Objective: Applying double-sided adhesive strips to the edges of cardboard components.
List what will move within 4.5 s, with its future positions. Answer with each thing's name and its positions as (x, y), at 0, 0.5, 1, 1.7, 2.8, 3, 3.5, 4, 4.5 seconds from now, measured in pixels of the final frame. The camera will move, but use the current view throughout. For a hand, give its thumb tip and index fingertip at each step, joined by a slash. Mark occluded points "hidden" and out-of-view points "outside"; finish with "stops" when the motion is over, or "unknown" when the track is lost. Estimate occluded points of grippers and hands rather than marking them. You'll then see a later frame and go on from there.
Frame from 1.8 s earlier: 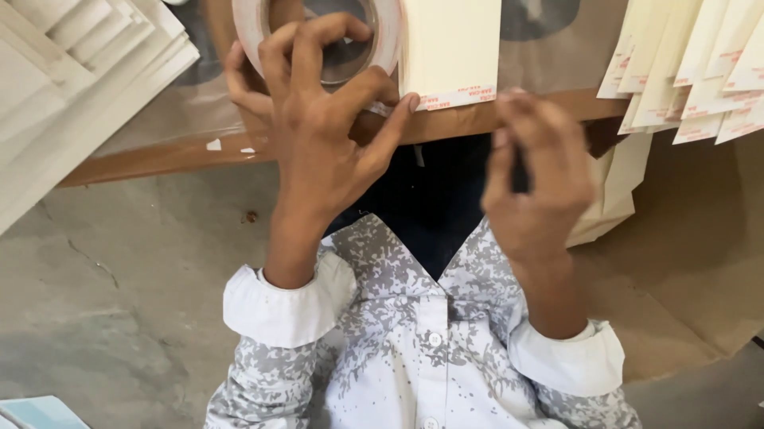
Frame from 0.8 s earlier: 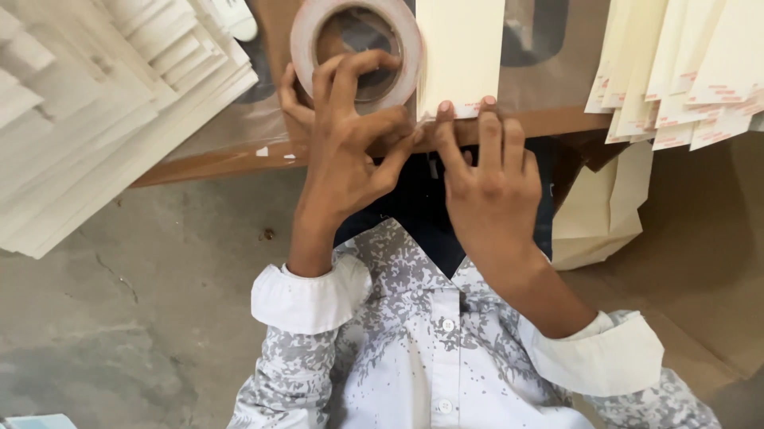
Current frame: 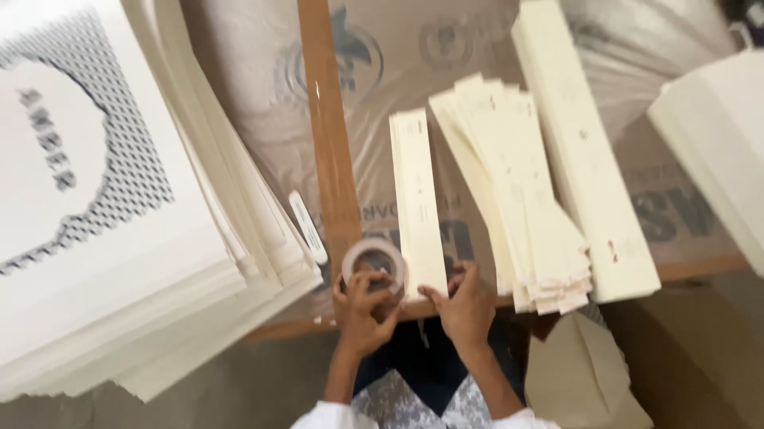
roll of double-sided tape: (374, 269) (372, 267) (368, 266) (370, 263) (351, 259) stops
cream cardboard strip: (420, 203) (467, 213) (499, 217) (557, 208) (526, 178) stops
left hand: (402, 308)/(395, 303) (401, 306)/(390, 299) (398, 308)/(391, 291) (402, 306)/(394, 291) (384, 278)/(379, 271) (384, 277)/(379, 270) (381, 282)/(378, 274) (377, 284)/(375, 274) (418, 306)/(384, 266)
right hand: (418, 284)/(454, 266) (486, 284)/(494, 267) (557, 284)/(565, 272) (608, 285)/(618, 276) (399, 252)/(438, 241) (401, 252)/(434, 238) (386, 156)/(430, 117) (378, 145)/(395, 105) (384, 141)/(398, 129)

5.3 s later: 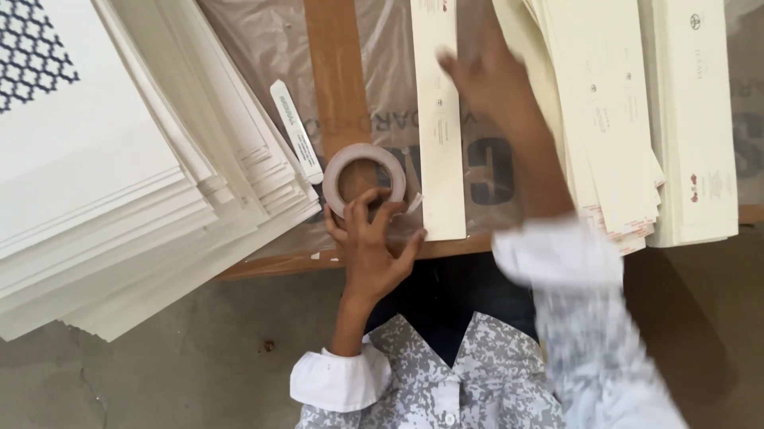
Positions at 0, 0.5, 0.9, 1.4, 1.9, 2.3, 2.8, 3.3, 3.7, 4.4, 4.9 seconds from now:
roll of double-sided tape: (364, 182) (364, 179) (370, 178) (368, 177) (385, 179) (381, 184) (380, 185) (379, 188) (378, 190) (374, 195) (377, 198)
left hand: (425, 238)/(405, 208) (423, 229)/(407, 208) (417, 227)/(410, 209) (422, 228)/(405, 201) (424, 232)/(420, 212) (423, 224)/(415, 218) (421, 227)/(415, 226) (420, 227)/(414, 228) (422, 227)/(415, 225) (418, 228)/(413, 220) (420, 235)/(412, 229)
right hand: (441, 59)/(475, 48) (482, 215)/(482, 197) (461, 221)/(465, 201) (430, 233)/(434, 229) (482, 232)/(488, 233) (477, 226)/(484, 227) (475, 228)/(484, 228) (476, 230)/(483, 227) (470, 225)/(494, 240) (471, 254)/(458, 231) (453, 257)/(435, 232)

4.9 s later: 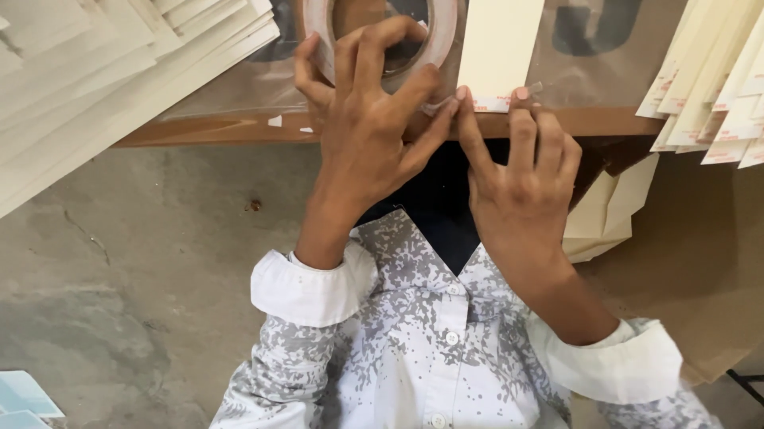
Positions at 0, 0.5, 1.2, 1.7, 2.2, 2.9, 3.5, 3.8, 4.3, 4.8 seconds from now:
roll of double-sided tape: (380, 30) (381, 20) (393, 9) (394, 14) (390, 14) (389, 16) (389, 1) (384, 6) (389, 7) outside
cream cardboard strip: (498, 54) (498, 54) outside outside outside outside hidden hidden hidden hidden
cream cardboard strip: hidden hidden hidden hidden outside outside outside outside (507, 31) (507, 31)
thin stack of cream cardboard strips: (498, 54) (498, 54) (498, 54) (498, 54) (498, 54) (498, 54) outside outside (507, 31) (507, 31)
left hand: (444, 102)/(433, 90) (456, 117)/(435, 110) (438, 125)/(423, 114) (436, 125)/(421, 114) (440, 123)/(421, 111) (446, 133)/(433, 114) (455, 109)/(454, 85) (456, 102)/(441, 93) (449, 118)/(437, 94) (458, 119)/(446, 58)
right hand: (487, 142)/(468, 99) (490, 146)/(465, 89) (466, 77)/(546, 57) (474, 72)/(554, 56) (559, 59)/(567, 41) outside (506, 95)/(565, 31) (480, 106)/(545, 35) (453, 108)/(461, 85) (486, 120)/(507, 130)

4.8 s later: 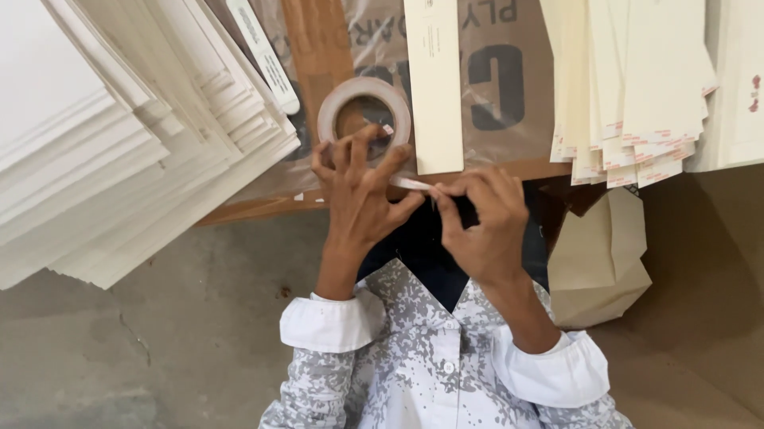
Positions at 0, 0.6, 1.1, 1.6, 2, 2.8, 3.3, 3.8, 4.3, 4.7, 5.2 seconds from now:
roll of double-sided tape: (364, 122) (364, 132) (362, 134) (362, 130) (364, 129) (364, 125) (371, 124) (363, 139) (357, 143) (358, 144) (352, 141)
cream cardboard strip: (434, 83) (434, 83) (434, 83) (434, 83) (434, 83) (434, 83) (444, 91) (450, 28) (467, 34) (512, 29) (592, 46)
left hand: (420, 191)/(404, 152) (415, 167)/(403, 167) (414, 168)/(402, 163) (411, 167)/(404, 162) (411, 166)/(402, 163) (415, 180)/(413, 169) (403, 183)/(402, 159) (403, 188)/(400, 162) (410, 200)/(400, 167) (409, 198)/(399, 170) (416, 186)/(408, 166)
right hand: (434, 189)/(448, 194) (463, 165)/(467, 161) (455, 171)/(460, 161) (461, 162)/(501, 173) (460, 186)/(455, 169) (444, 199)/(419, 160) (438, 163)/(473, 139) (438, 162)/(474, 149) (467, 155)/(482, 147) (510, 160)/(516, 148) (657, 157)/(674, 135)

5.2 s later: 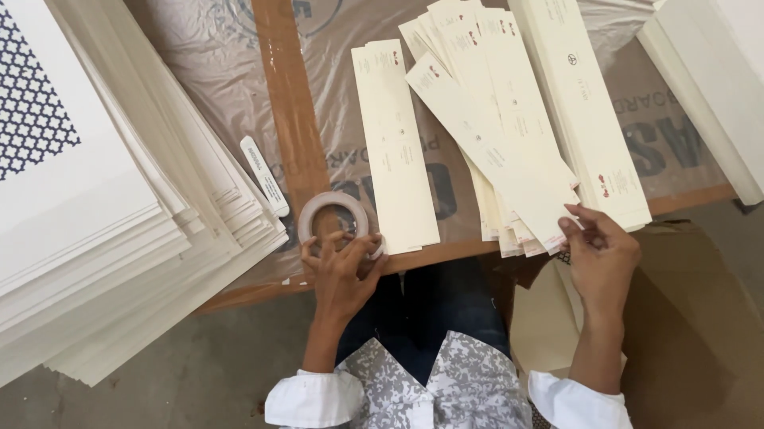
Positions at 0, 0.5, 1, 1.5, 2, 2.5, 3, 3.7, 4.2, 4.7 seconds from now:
roll of double-sided tape: (333, 224) (331, 223) (330, 221) (336, 221) (334, 220) (332, 219) (328, 214) (324, 210) (326, 222) (327, 224)
cream cardboard strip: (493, 153) (523, 141) (525, 131) stops
cream cardboard strip: (402, 145) (402, 145) (390, 138) (381, 144) (383, 143) (394, 230) stops
thin stack of cream cardboard strips: (392, 149) (392, 149) (386, 141) (381, 147) (384, 146) (394, 230) stops
left hand: (385, 256)/(378, 241) (383, 254)/(375, 240) (386, 254)/(376, 234) (394, 263)/(378, 242) (389, 253)/(378, 236) (387, 256)/(375, 242) (384, 251)/(374, 231) (384, 247)/(374, 246) stops
right hand: (562, 222)/(569, 206) (570, 224)/(578, 215) (399, 224)/(429, 181) (388, 228)/(410, 198) (400, 253)/(416, 206) (391, 244)/(392, 228) (374, 274)/(375, 271) (428, 244)/(435, 238) (424, 248)/(429, 245) (424, 250)/(429, 247)

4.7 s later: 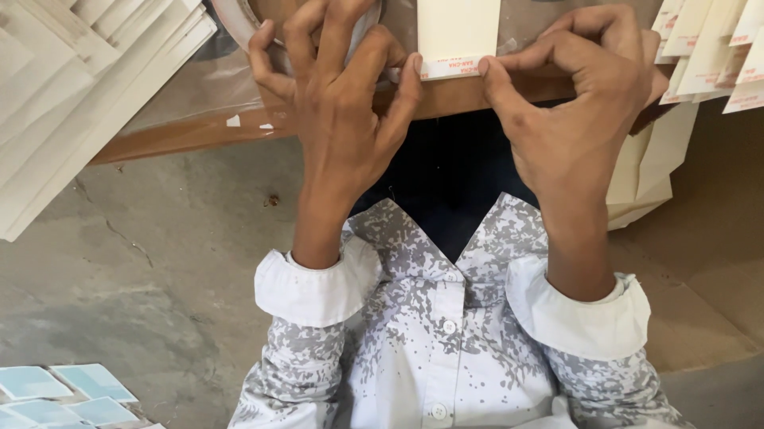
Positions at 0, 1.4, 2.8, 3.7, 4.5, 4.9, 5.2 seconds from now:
roll of double-sided tape: (296, 6) outside outside outside outside stops
cream cardboard strip: (457, 36) (457, 36) outside hidden hidden hidden hidden
left hand: (417, 58)/(394, 67) (415, 74)/(397, 71) (405, 83)/(385, 73) (396, 97)/(399, 71) (399, 47)/(392, 39) (412, 34)/(387, 38) (413, 32)/(391, 42)
right hand: (491, 79)/(504, 72) (472, 113)/(431, 54) outside (430, 79)/(434, 53) (501, 64)/(507, 65) (495, 40)/(511, 37) (492, 35)/(511, 35)

